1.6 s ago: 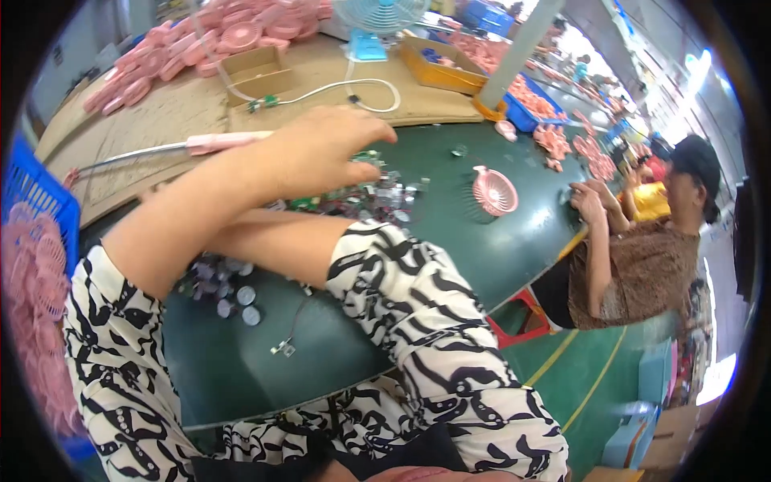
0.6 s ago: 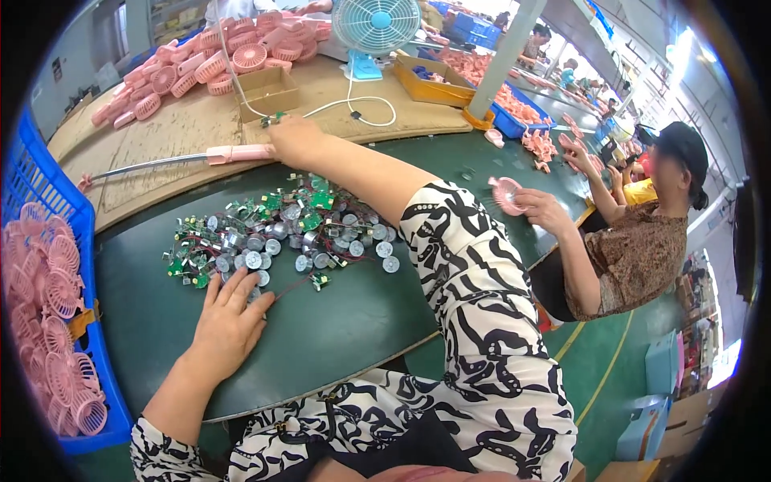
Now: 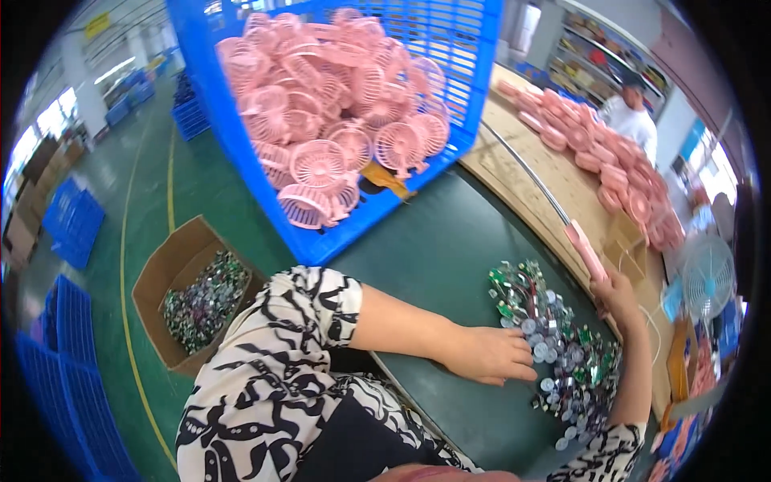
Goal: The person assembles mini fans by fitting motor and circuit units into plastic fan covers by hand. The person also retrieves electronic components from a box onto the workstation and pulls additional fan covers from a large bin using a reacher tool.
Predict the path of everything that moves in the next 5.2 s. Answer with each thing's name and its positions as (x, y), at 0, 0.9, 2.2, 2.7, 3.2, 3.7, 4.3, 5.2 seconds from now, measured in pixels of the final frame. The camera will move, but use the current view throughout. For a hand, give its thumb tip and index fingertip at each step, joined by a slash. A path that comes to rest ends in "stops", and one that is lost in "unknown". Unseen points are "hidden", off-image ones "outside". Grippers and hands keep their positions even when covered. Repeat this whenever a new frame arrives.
metal reacher tool with pink handle: (557, 207) (621, 259) (446, 140) (440, 170) (506, 262) (535, 212) (363, 152) (515, 263)
heap of pink fan covers: (331, 108) (331, 108) (401, 110) (391, 121) (403, 151) (393, 157) (366, 150) (404, 188)
left hand: (491, 389)/(529, 378) (499, 388)/(522, 380) (500, 377)/(510, 376) (497, 384)/(509, 381) (485, 403)/(503, 399) (488, 403)/(508, 396) (510, 386)/(531, 382) (433, 476)/(443, 471)
right hand: (591, 287)/(592, 287) outside (518, 292)/(513, 223) (518, 327)/(518, 270) (529, 447)/(559, 409) (546, 425)/(574, 389) (477, 300)/(460, 240) (554, 437)/(571, 405)

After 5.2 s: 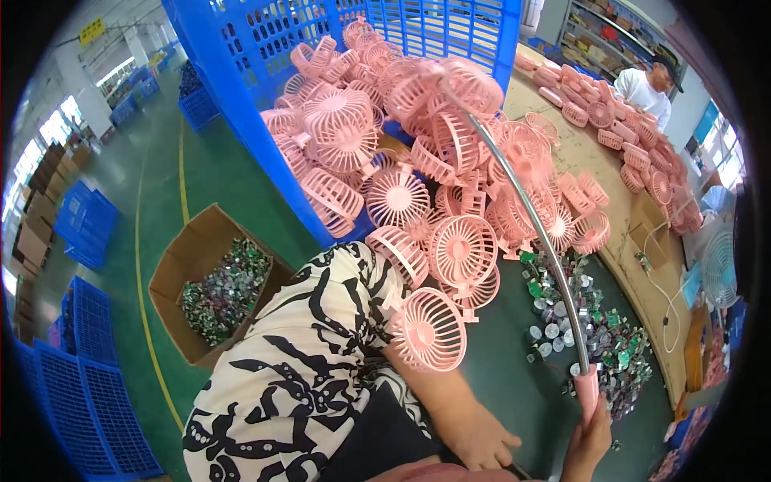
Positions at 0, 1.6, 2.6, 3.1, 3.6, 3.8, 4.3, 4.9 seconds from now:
metal reacher tool with pink handle: (548, 247) (612, 233) stops
heap of pink fan covers: (434, 169) (490, 214) stops
pink fan cover: hidden (528, 304) (551, 401) (544, 396) (541, 382) (544, 392) (538, 418) (537, 420)
motor with wired circuit board: hidden (599, 409) (599, 409) (599, 409) (599, 409) (599, 409) (602, 422) (578, 447)
left hand: (469, 469)/(478, 463) (509, 409)/(519, 407) (511, 412)/(551, 412) (509, 403)/(548, 396) (511, 374)/(540, 371) (518, 380)/(537, 375) (516, 403)/(530, 401) (516, 404)/(532, 404)
right hand: (582, 426)/(600, 394) (510, 350)/(521, 312) (530, 430)/(541, 419) (517, 451)/(532, 432) (597, 407)/(604, 389) (608, 428)/(617, 419) (611, 428)/(612, 428) (595, 448)/(595, 449)

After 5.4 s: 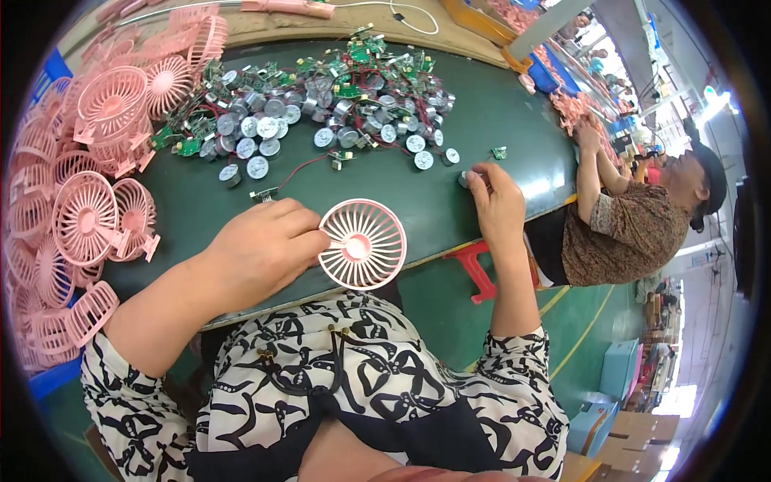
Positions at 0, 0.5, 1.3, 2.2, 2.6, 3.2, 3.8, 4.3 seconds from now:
pink fan cover: (360, 245) (354, 247) (368, 238) (339, 258) (343, 256) (346, 263) (527, 173) (526, 171)
motor with wired circuit board: (466, 180) (463, 192) (459, 200) (355, 254) (353, 251) (354, 250) hidden hidden
pink fan cover: hidden hidden hidden hidden hidden hidden (84, 113) (324, 245)
left hand: (312, 260)/(317, 247) (305, 265)/(314, 251) (314, 253)/(329, 236) (293, 271)/(301, 257) (297, 270)/(303, 259) (298, 288)/(303, 261) (108, 141)/(96, 127) (292, 285)/(296, 276)
right hand: (467, 173)/(476, 168) (465, 204)/(466, 189) (449, 205)/(467, 195) (350, 272)/(336, 252) (352, 267)/(338, 249) (358, 297)/(333, 270) (512, 195)/(516, 185) (464, 174)/(469, 157)

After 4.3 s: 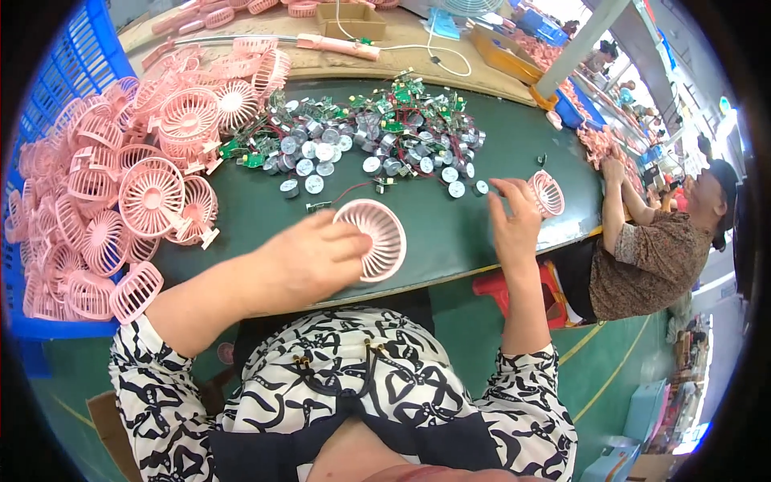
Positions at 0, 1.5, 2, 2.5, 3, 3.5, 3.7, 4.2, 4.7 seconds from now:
pink fan cover: (370, 241) (353, 192) (376, 259) (387, 288) (374, 299) (377, 307) (371, 300) (365, 289) (362, 278)
motor with wired circuit board: hidden (443, 108) (472, 127) (370, 171) (365, 157) (411, 219) (397, 228) (418, 243) (393, 269)
left hand: (339, 273)/(344, 264) (317, 202)/(323, 193) (342, 268)/(342, 258) (346, 294)/(351, 281) (337, 302)/(342, 293) (339, 307)/(344, 298) (337, 303)/(340, 293) (333, 290)/(336, 281) (332, 283)/(333, 273)
right hand: (488, 196)/(492, 181) (439, 108)/(442, 107) (463, 116)/(464, 120) (374, 180)/(366, 167) (371, 163)/(371, 161) (407, 218)/(407, 216) (397, 237)/(400, 224) (417, 249)/(421, 242) (393, 280)/(390, 259)

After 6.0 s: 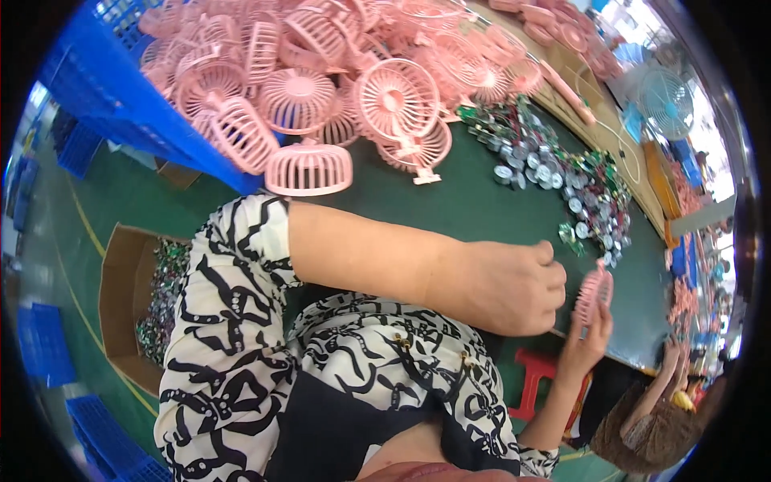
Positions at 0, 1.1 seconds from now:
pink fan cover: (593, 298) (631, 314)
pink fan cover: (308, 169) (313, 152)
left hand: (514, 318)/(525, 301) (325, 174)/(358, 154)
right hand: (574, 317)/(590, 299) (563, 274)/(570, 262)

